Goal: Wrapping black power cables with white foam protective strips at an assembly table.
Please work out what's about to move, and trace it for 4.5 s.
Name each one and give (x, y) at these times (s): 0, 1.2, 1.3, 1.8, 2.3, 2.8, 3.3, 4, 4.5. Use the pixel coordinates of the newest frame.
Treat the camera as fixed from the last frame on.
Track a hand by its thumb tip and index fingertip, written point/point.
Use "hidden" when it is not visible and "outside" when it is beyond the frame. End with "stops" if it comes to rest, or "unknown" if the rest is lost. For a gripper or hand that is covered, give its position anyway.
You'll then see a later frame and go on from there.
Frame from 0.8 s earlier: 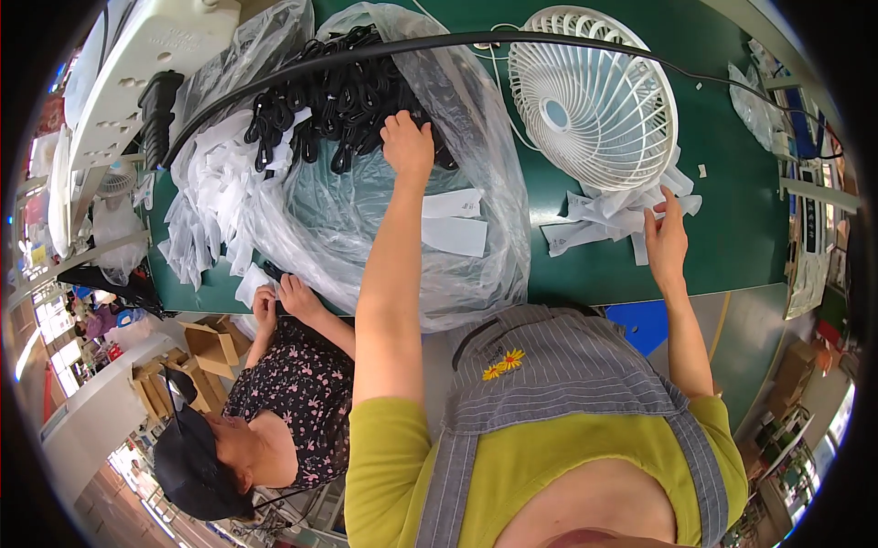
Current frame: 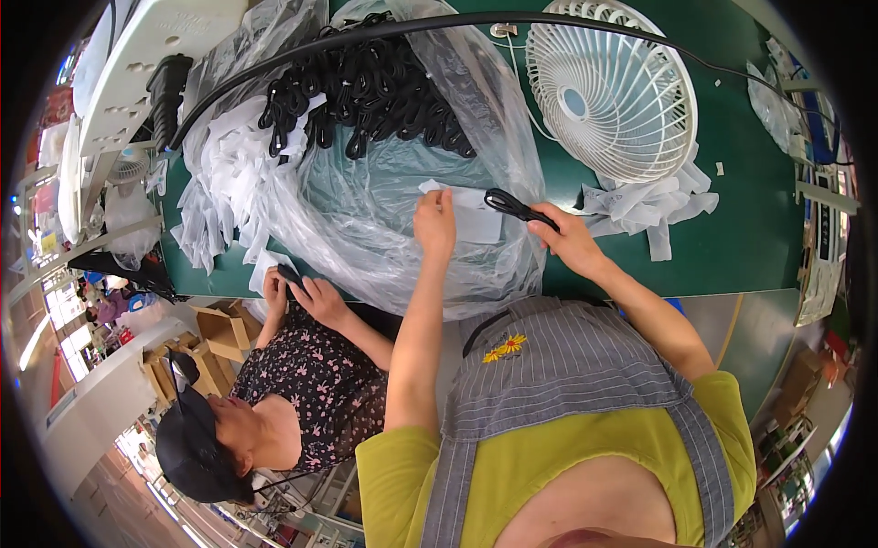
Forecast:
coiled black power cable: (520, 210) (526, 224) (523, 221) (528, 209) (510, 204) (548, 236) (532, 252) (595, 203) (614, 190)
white foam sleeve: (456, 196) (474, 224) (474, 224) (483, 222) (494, 236) (493, 234) (510, 243) (592, 201) (613, 189)
left hand: (448, 193)/(440, 190) (470, 217)/(469, 213) (470, 217)/(469, 213) (477, 219)/(478, 211) (486, 237)/(488, 230) (485, 231)/(485, 223) (508, 235)/(509, 226) (444, 146)/(435, 130) (464, 176)/(457, 174)
right hand: (529, 224)/(529, 212) (538, 236)/(537, 218) (535, 235)/(535, 216) (532, 226)/(533, 221) (505, 228)/(516, 212) (559, 248)/(562, 231) (533, 257)/(545, 239) (625, 210)/(621, 201) (549, 218)/(542, 205)

